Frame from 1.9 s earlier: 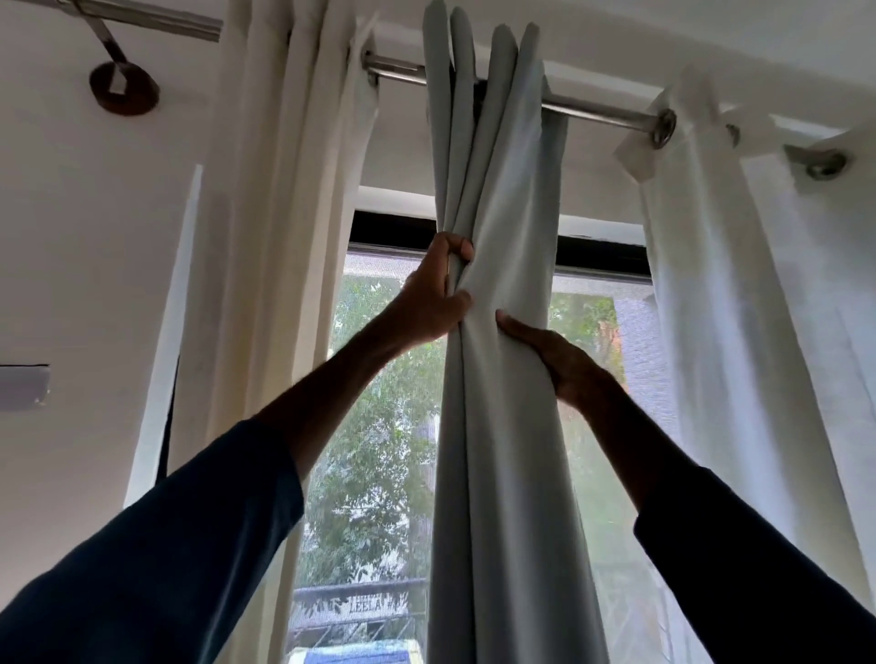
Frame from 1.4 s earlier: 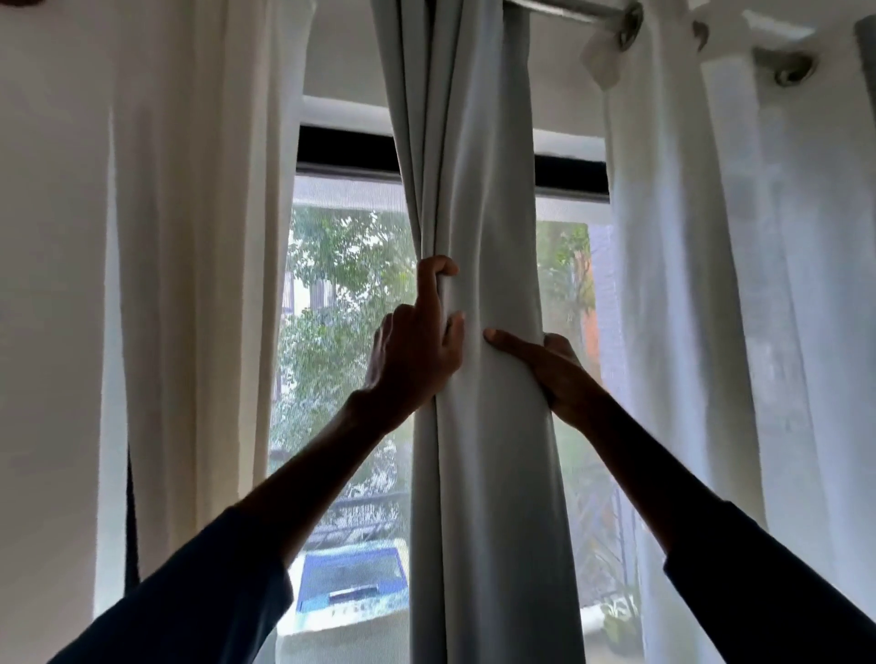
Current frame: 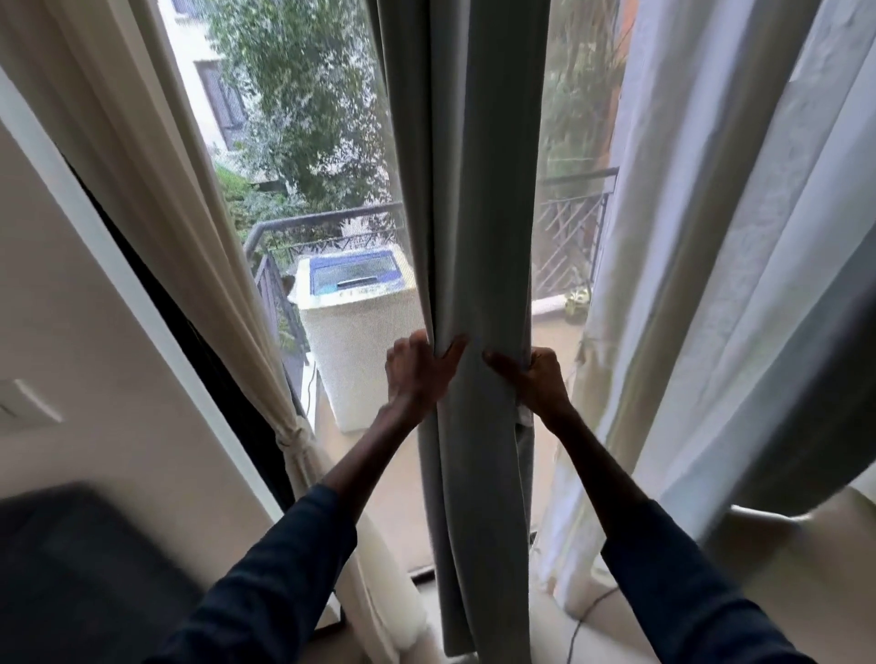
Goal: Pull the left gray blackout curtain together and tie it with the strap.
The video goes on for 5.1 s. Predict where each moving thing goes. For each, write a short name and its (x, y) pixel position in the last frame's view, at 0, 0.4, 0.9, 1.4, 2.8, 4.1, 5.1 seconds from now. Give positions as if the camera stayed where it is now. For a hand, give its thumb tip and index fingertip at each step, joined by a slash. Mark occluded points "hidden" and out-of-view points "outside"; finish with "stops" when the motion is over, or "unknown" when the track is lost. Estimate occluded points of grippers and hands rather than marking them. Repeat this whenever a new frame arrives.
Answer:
gray blackout curtain: (476, 308) (473, 319) (474, 317) (461, 321) (435, 305) (436, 313) (468, 322)
gray fabric tie strap: hidden hidden hidden (516, 412) (499, 429) (492, 439) hidden
left hand: (465, 332)/(430, 347) (464, 342)/(434, 342) (464, 333)/(440, 336) (452, 346)/(446, 331) (427, 335)/(419, 321) (421, 348)/(421, 327) (464, 391)/(452, 417)
right hand: (486, 357)/(505, 378) (487, 363)/(497, 370) (499, 379)/(496, 358) (513, 408)/(517, 392) (488, 397)/(501, 367) (465, 377)/(464, 361) (468, 413)/(474, 400)

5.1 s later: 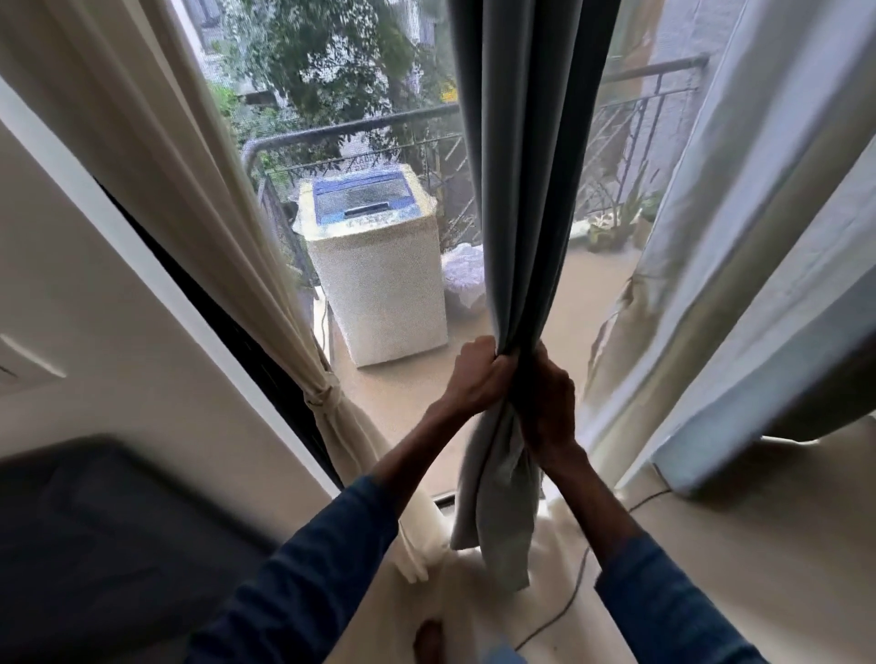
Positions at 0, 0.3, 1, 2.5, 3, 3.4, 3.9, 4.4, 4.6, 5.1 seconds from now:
gray fabric tie strap: hidden hidden (519, 419) (511, 415) (570, 374) (549, 368) (551, 356) (540, 370) (532, 378) (533, 373)
left hand: (517, 343)/(498, 370) (558, 324)/(523, 358) (516, 324)/(499, 342) (523, 322)/(505, 341) (517, 328)/(499, 348) (517, 354)/(496, 367) (519, 357)/(496, 364) (523, 368)/(513, 359) (530, 365)/(526, 332) (529, 356)/(507, 352)
right hand: (519, 366)/(524, 351) (517, 384)/(517, 359) (526, 377)/(521, 379) (527, 380)/(526, 376) (547, 366)/(553, 356) (538, 371)/(554, 360) (546, 359)/(562, 348) (561, 342)/(550, 335) (545, 344)/(540, 332) (556, 345)/(550, 337)

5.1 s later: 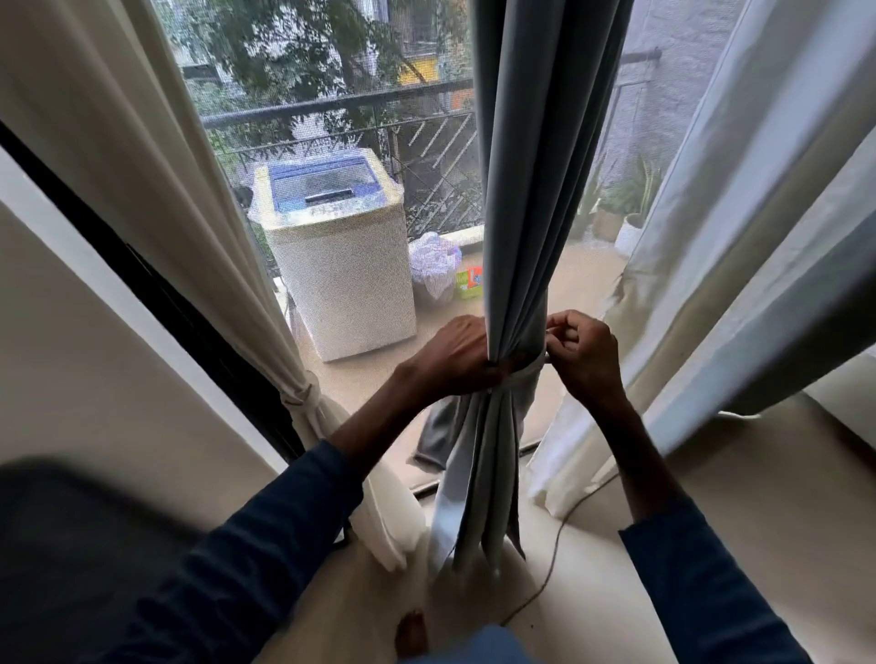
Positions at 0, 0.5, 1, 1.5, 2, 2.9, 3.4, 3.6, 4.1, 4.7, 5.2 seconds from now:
gray blackout curtain: (523, 260) (506, 263) (499, 258) (502, 248) (511, 256) (515, 264) (497, 262) stops
gray fabric tie strap: (527, 370) (451, 419) (459, 421) (520, 366) (520, 335) (501, 377) (495, 360) (498, 359) (491, 368) (502, 353) (502, 363)
left hand: (524, 353)/(498, 348) (506, 337)/(481, 344) (507, 319)/(483, 335) (501, 324)/(495, 321) (492, 343)/(495, 334) (503, 344)/(489, 354) (489, 330)/(476, 339) (490, 330)/(481, 340) (492, 328)/(481, 332) (489, 323)/(482, 331) (494, 326)/(484, 339)
right hand: (548, 340)/(542, 332) (462, 395)/(468, 406) (452, 393)/(451, 401) (553, 375)/(529, 358) (522, 319)/(535, 317) (536, 352)/(530, 348) (518, 379)/(502, 355) (489, 381)/(501, 347) (501, 370)/(506, 352) (511, 366)/(500, 365) (510, 382)/(503, 376)

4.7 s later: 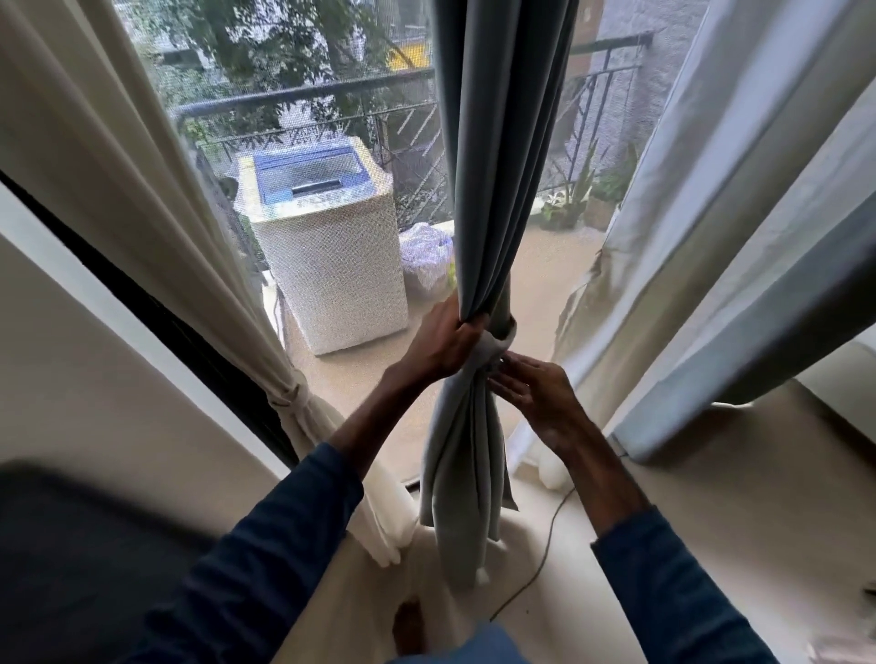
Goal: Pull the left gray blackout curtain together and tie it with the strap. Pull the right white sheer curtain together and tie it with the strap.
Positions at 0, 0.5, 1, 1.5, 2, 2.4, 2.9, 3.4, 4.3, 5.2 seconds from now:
gray blackout curtain: (489, 246) (489, 253) (496, 236) (520, 187) hidden hidden hidden hidden hidden hidden
left hand: (480, 316)/(473, 324) (484, 320)/(474, 333) (499, 321)/(474, 302) (572, 331)/(538, 335) outside unknown
right hand: (502, 359)/(491, 358) (502, 375)/(495, 369) (512, 384)/(506, 378) (617, 312)/(604, 305) outside unknown

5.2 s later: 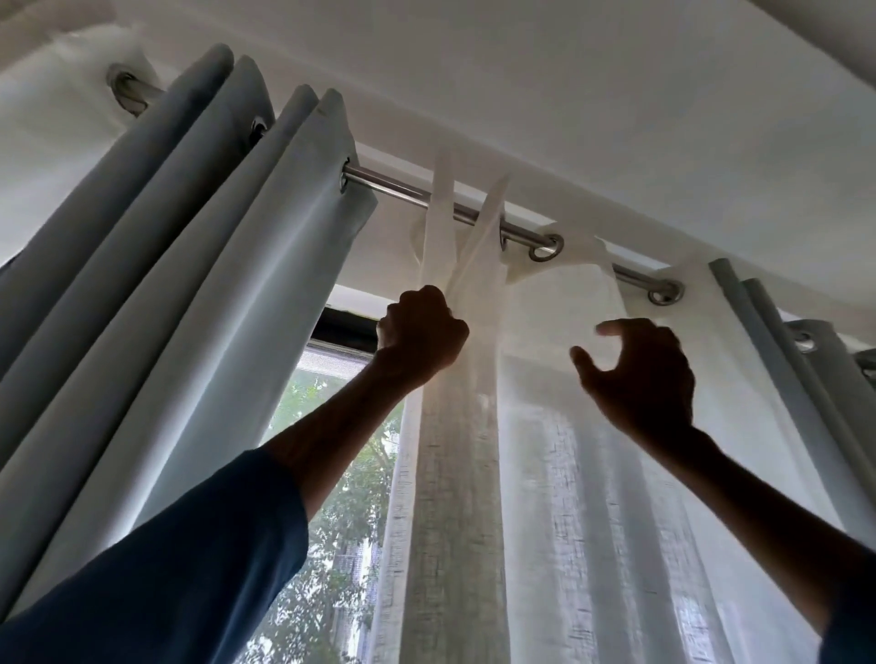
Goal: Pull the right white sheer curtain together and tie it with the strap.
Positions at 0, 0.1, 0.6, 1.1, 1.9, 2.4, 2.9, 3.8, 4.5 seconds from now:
white sheer curtain: (547, 452) (554, 452) (533, 457) (540, 469) (567, 492) (573, 490) (560, 462) (504, 483) (503, 474)
left hand: (442, 314)/(432, 312) (440, 312)/(429, 311) (445, 297)/(422, 305) (474, 347)/(450, 349) (488, 340)/(488, 360) (492, 361)/(480, 331) (487, 384)/(485, 327) (467, 390)/(480, 402) (479, 391)/(469, 397)
right hand: (576, 351)/(603, 335) (581, 362)/(637, 351) (534, 339)/(557, 355) (490, 356)/(498, 362) (500, 355)/(508, 372) (550, 396)/(532, 392) (642, 424)/(668, 443) (492, 409)/(501, 428) (528, 407)/(543, 420)

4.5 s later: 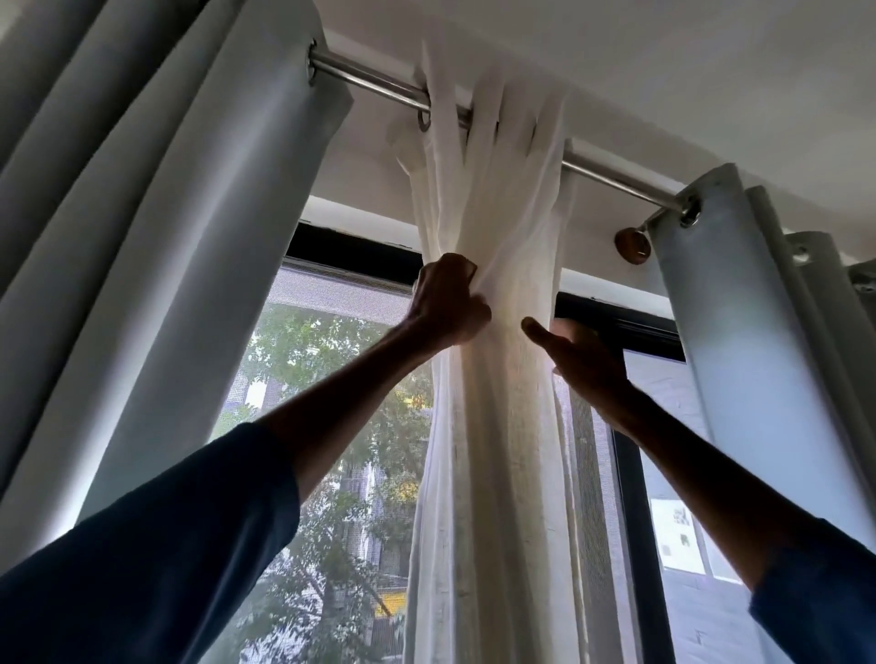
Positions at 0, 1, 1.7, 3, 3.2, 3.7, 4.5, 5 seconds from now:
white sheer curtain: (495, 383) (486, 385) (504, 408) outside outside outside outside outside
left hand: (471, 300)/(461, 306) (476, 277)/(487, 269) (480, 308)/(497, 290) outside outside outside outside outside
right hand: (521, 314)/(536, 332) (507, 319)/(474, 327) (515, 331)/(492, 327) outside outside outside outside outside

